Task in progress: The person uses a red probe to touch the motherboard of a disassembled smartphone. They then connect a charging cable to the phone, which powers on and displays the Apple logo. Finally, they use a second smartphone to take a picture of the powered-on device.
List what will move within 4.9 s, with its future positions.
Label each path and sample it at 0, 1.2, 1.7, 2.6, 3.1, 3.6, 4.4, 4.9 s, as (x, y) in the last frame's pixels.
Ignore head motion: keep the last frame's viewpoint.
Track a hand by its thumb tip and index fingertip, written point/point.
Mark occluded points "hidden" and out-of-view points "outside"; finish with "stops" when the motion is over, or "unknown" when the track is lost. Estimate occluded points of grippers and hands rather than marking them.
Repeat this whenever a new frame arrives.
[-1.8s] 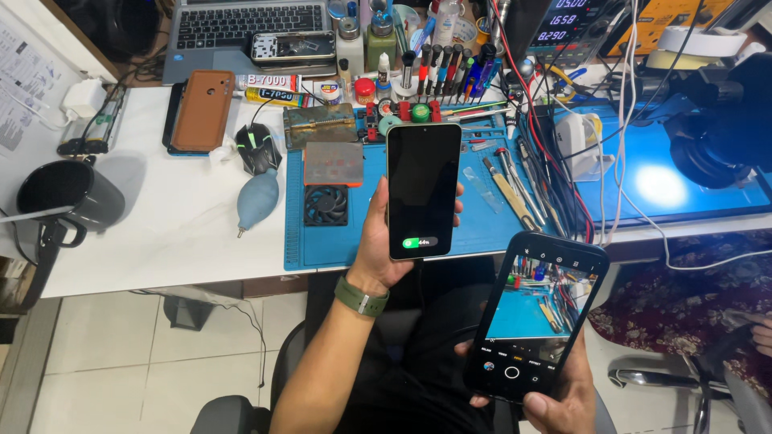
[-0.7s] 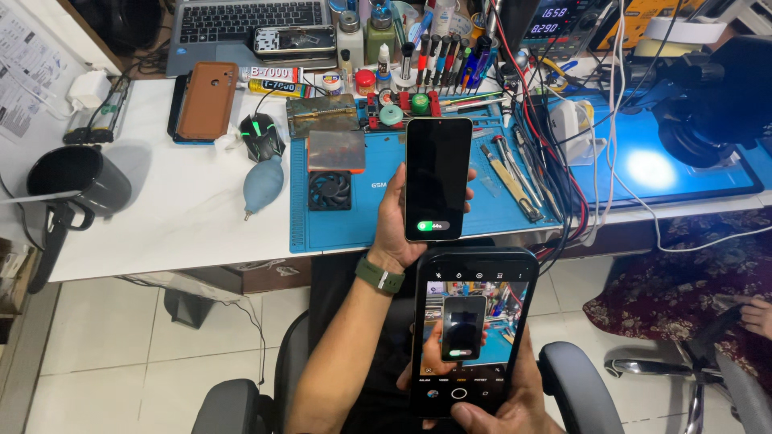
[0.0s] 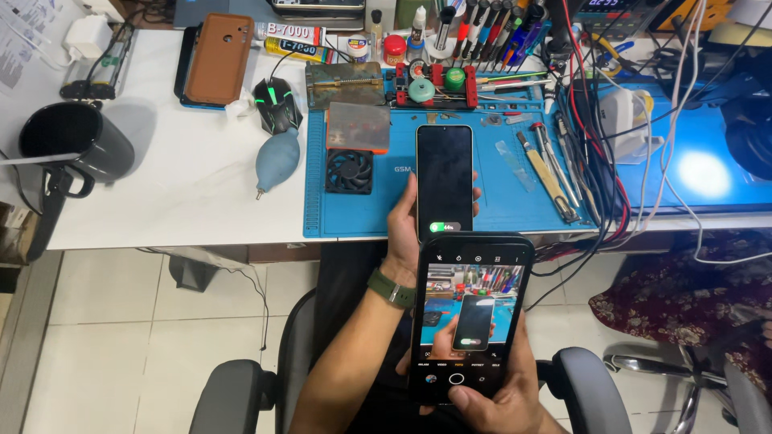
light-edged smartphone with dark screen: (445, 182) (451, 167) (451, 164) (453, 166) (452, 166) (451, 167) (435, 186) (441, 191)
black smartphone with camera app open: (468, 321) (478, 313) (478, 310) (478, 321) (480, 321) (481, 324) (480, 342) (485, 348)
left hand: (415, 180)/(467, 173) (416, 165)/(467, 159) (417, 163)/(469, 160) (420, 164)/(468, 155) (419, 164)/(466, 154) (419, 165)/(466, 155) (404, 186)/(455, 181) (410, 188)/(462, 186)
right hand: (453, 395)/(471, 312) (458, 389)/(480, 301) (459, 384)/(479, 307) (455, 394)/(484, 297) (456, 395)/(486, 300) (453, 400)/(484, 306) (461, 422)/(488, 321) (460, 426)/(492, 324)

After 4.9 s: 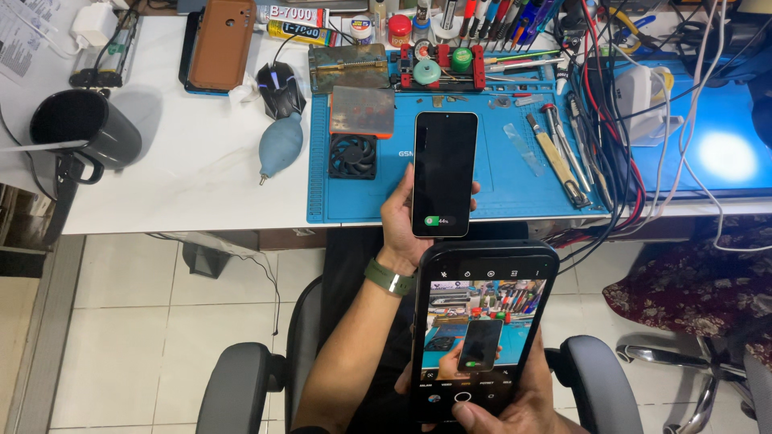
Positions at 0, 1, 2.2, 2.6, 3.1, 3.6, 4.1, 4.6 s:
black smartphone with camera app open: (481, 332) (481, 333) (540, 238) (532, 226) (527, 227) (522, 240) (529, 242) (534, 244)
tarnished metal plate with brass hinge: (349, 69) (349, 69) (360, 60) (366, 65) (367, 66) (351, 68) stops
left hand: (412, 172)/(465, 171) (411, 173)/(465, 169) (358, 68)/(363, 54) (345, 70)/(366, 59) (353, 73)/(356, 54) (399, 133)/(347, 95) (395, 129)/(342, 93) (439, 155)/(389, 134)
right hand: (454, 408)/(490, 308) (459, 406)/(489, 304) (519, 288)/(545, 229) (512, 271)/(536, 221) (507, 272)/(534, 220) (503, 293)/(529, 229) (512, 296)/(535, 231) (518, 300)/(543, 232)

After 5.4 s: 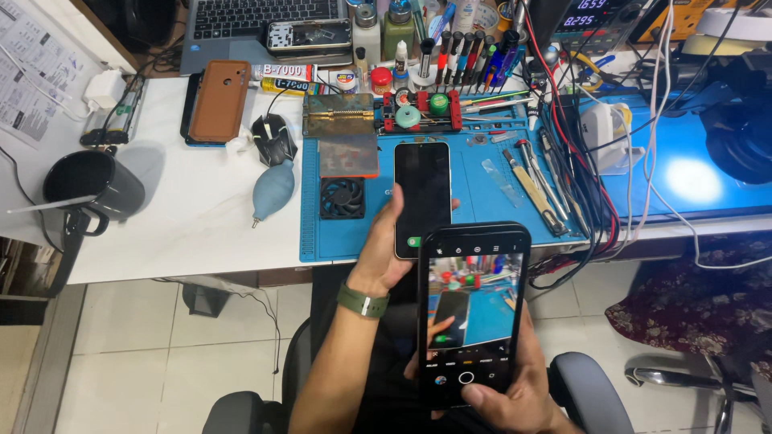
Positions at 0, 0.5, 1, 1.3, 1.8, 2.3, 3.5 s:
black smartphone with camera app open: (472, 316) (446, 331) (451, 331) (448, 331) (457, 339) (469, 368) (467, 361)
left hand: (404, 195)/(441, 194) (389, 194)/(445, 198) (389, 201)/(444, 201) (392, 203)/(445, 194) (390, 204)/(443, 193) (393, 206)/(444, 193) (390, 199)/(442, 191)
right hand: (468, 393)/(479, 301) (434, 411)/(450, 316) (438, 408)/(456, 315) (436, 405)/(448, 332) (443, 416)/(461, 325) outside/(466, 358) outside/(471, 345)

